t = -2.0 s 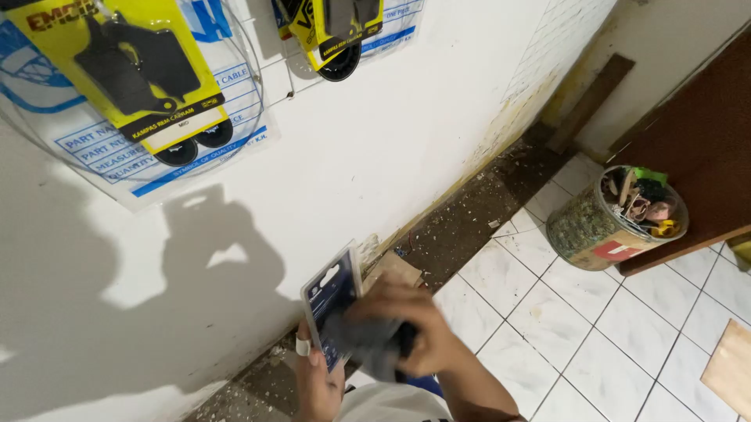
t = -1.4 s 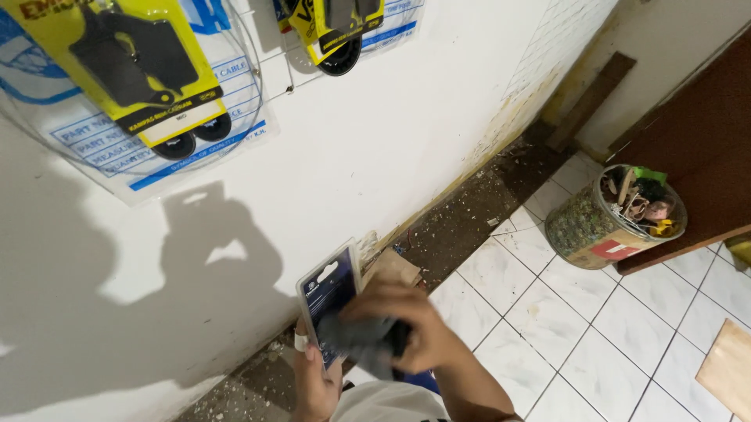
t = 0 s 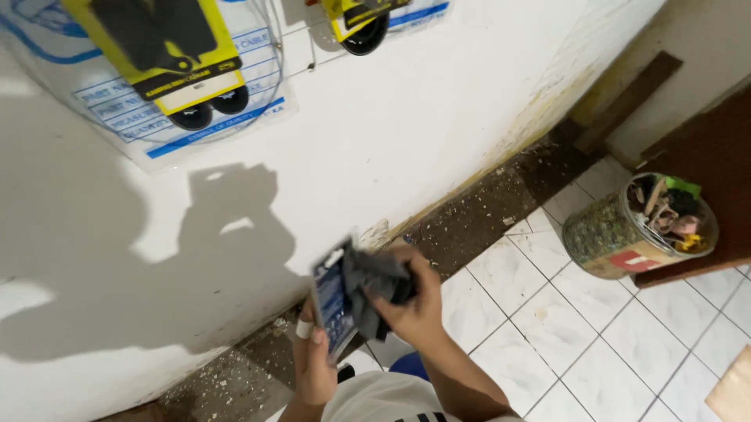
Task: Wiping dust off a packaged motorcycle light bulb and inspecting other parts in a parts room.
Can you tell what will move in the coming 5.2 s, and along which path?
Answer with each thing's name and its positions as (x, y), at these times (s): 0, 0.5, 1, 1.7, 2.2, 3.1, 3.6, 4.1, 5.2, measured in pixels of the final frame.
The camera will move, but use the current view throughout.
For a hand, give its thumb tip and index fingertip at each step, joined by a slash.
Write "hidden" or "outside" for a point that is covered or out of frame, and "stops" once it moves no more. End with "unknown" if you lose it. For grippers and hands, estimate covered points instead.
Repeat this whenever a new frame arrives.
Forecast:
light bulb in blue blister pack: (336, 299) (341, 299) (329, 284) (333, 276) (330, 275) (317, 271) (315, 271) (324, 269) (340, 298)
dark gray cloth: (378, 287) (380, 284) (373, 298) (362, 305) (368, 288) (354, 313) (358, 304) (347, 329) (352, 306)
left hand: (323, 332)/(332, 295) (326, 325)/(340, 282) (316, 317)/(326, 275) (310, 307)/(328, 270) (322, 312)/(332, 267) (299, 305)/(309, 259) (300, 307)/(316, 269) (304, 310)/(314, 264) (327, 323)/(331, 283)
right hand: (368, 293)/(378, 262) (374, 291)/(386, 270) (366, 307)/(370, 281) (353, 305)/(357, 291) (364, 291)/(363, 272) (358, 326)/(344, 294) (351, 313)/(350, 284) (341, 338)/(339, 307) (340, 312)/(343, 281)

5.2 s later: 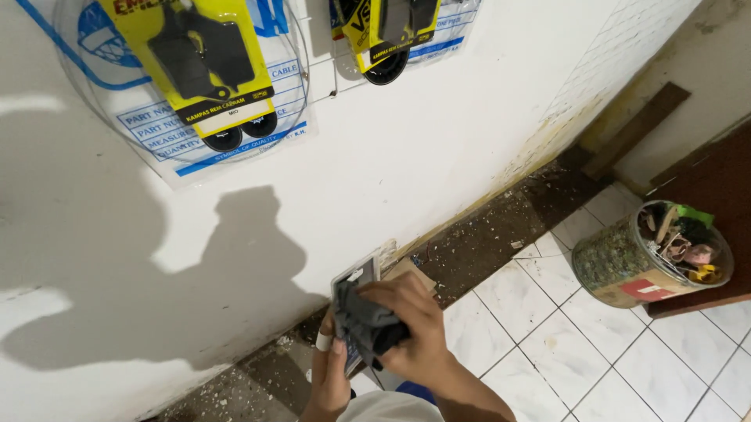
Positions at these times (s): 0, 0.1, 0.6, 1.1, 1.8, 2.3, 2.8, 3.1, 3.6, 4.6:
light bulb in blue blister pack: (354, 314) (355, 325) (353, 322) (354, 321) (352, 330) (355, 346) (361, 346) (337, 323) (352, 302) (353, 314)
dark gray cloth: (368, 321) (380, 303) (379, 307) (380, 294) (439, 282) (419, 294) (404, 294) (415, 286) (369, 333) (380, 295)
left hand: (341, 339)/(346, 300) (342, 347)/(349, 304) (345, 343)/(344, 299) (342, 342)/(346, 301) (321, 348)/(342, 315) (330, 355)/(350, 330) (344, 351)/(360, 325) (306, 328)/(346, 308) (330, 334)/(335, 299) (337, 337)/(346, 299)
right hand: (356, 327)/(360, 296) (373, 308)/(375, 278) (366, 311)/(368, 283) (374, 302)/(374, 268) (442, 288)/(421, 259) (416, 307)/(396, 277) (402, 311)/(388, 271) (409, 297)/(402, 266) (363, 347)/(354, 307) (367, 293)/(373, 271)

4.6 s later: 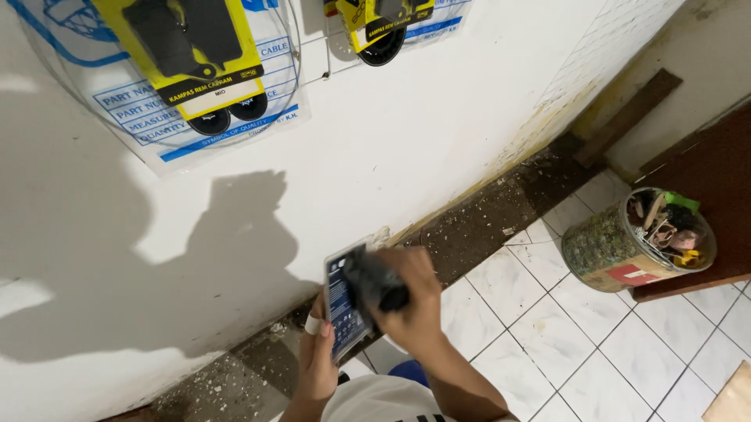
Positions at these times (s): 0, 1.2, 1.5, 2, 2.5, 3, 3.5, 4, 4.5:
light bulb in blue blister pack: (347, 302) (340, 298) (323, 280) (317, 272) (303, 264) (310, 282) (306, 287) (336, 291) (347, 296)
dark gray cloth: (375, 285) (371, 286) (365, 303) (379, 313) (399, 298) (388, 282) (325, 339) (344, 313) (356, 297)
left hand: (331, 326)/(340, 287) (323, 325)/(331, 281) (308, 312)/(313, 270) (299, 295)/(315, 255) (275, 285)/(308, 245) (282, 307)/(318, 274) (284, 313)/(321, 281) (320, 317)/(335, 282) (332, 318)/(349, 286)
right hand: (362, 282)/(369, 260) (366, 295)/(363, 259) (354, 304)/(351, 283) (375, 324)/(365, 299) (391, 302)/(386, 273) (380, 285)/(391, 258) (317, 349)/(320, 314) (344, 323)/(348, 299) (355, 298)/(356, 276)

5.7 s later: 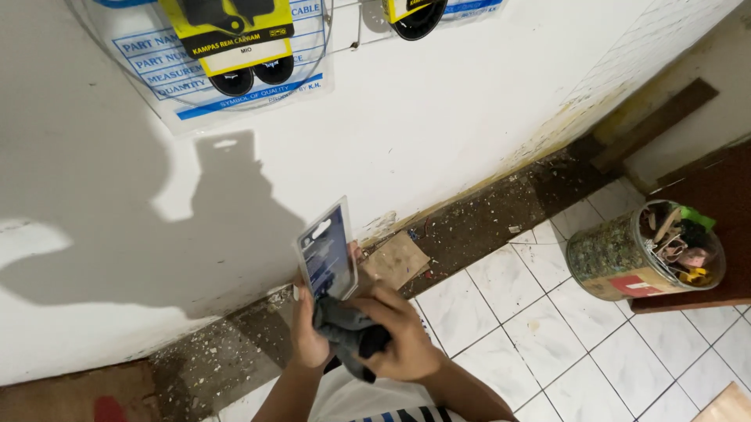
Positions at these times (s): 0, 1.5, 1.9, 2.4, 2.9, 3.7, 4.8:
light bulb in blue blister pack: (327, 258) (328, 273) (343, 287) (349, 282) (352, 289) (348, 277) (347, 276)
dark gray cloth: (349, 333) (364, 308) (381, 270) (391, 266) (393, 274) (367, 311) (351, 328)
left hand: (304, 292)/(328, 270) (312, 303)/(335, 290) (317, 300)/(350, 269) (321, 301)/(348, 275) (325, 298)/(360, 282) (346, 307)/(347, 272) (315, 285)/(348, 271)
right hand: (345, 347)/(342, 309) (361, 313)/(358, 284) (377, 285)/(383, 250) (383, 273)/(388, 237) (387, 289)/(394, 252) (365, 324)/(355, 295) (358, 337)/(340, 314)

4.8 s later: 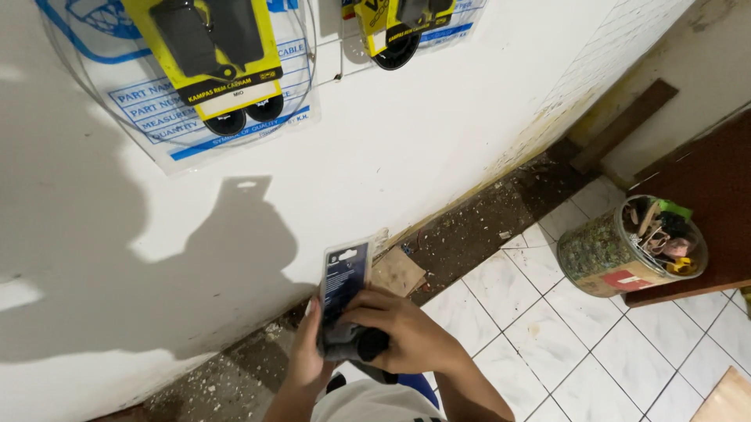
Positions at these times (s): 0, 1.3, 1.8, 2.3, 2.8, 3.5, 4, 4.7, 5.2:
light bulb in blue blister pack: (345, 295) (345, 306) (306, 291) (316, 273) (336, 272) (359, 288) (356, 295) (362, 307) (376, 309)
dark gray cloth: (353, 345) (357, 305) (370, 320) (361, 310) (395, 292) (424, 319) (412, 322) (416, 320) (422, 311)
left hand: (315, 307)/(346, 290) (322, 316)/(345, 286) (292, 314)/(302, 286) (336, 299)/(266, 263) (332, 292)/(301, 255) (368, 318)/(357, 294) (348, 323)/(356, 292) (336, 334)/(363, 327) (363, 344)/(373, 332)
right hand: (362, 353)/(342, 332) (351, 313)/(349, 287) (375, 333)/(357, 305) (351, 292)/(351, 269) (392, 282)/(389, 263) (416, 331)/(425, 290) (409, 339)/(395, 297) (415, 344)/(400, 299) (419, 327)/(411, 287)

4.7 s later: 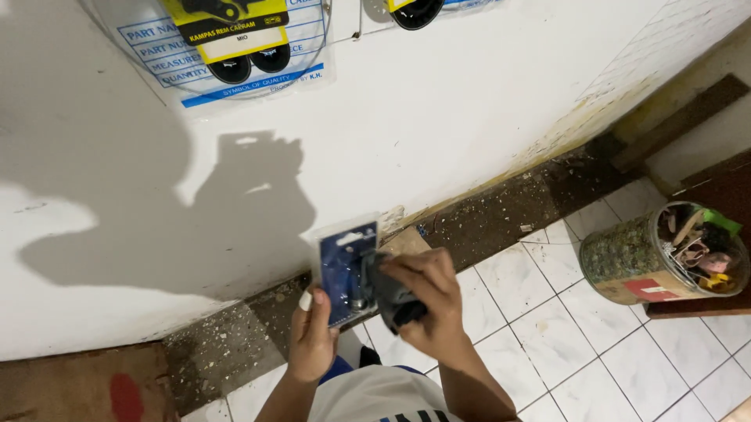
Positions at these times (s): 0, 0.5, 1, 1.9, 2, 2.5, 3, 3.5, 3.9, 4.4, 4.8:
light bulb in blue blister pack: (349, 273) (365, 278) (359, 264) (343, 265) (346, 267) (351, 270) (335, 266) (357, 295) (346, 280) (358, 289) (351, 290)
dark gray cloth: (395, 293) (405, 286) (385, 314) (381, 327) (383, 327) (388, 315) (376, 330) (409, 301) (400, 303) (406, 297) (403, 306)
left hand: (316, 295)/(346, 293) (346, 310)/(359, 300) (349, 300)/(358, 277) (342, 311)/(350, 275) (344, 316)/(355, 286) (348, 320)/(360, 289) (343, 322)/(340, 312) (340, 336)/(341, 300) (329, 321)/(349, 295) (340, 334)/(354, 310) (329, 327)/(353, 298)
right hand: (389, 317)/(384, 270) (400, 301)/(398, 259) (378, 338)/(373, 290) (377, 330)/(378, 292) (379, 329)/(383, 292) (384, 315)/(394, 280) (375, 333)/(379, 295) (406, 292)/(398, 268) (394, 304)/(404, 273) (400, 305)/(407, 269) (400, 313)/(403, 278)

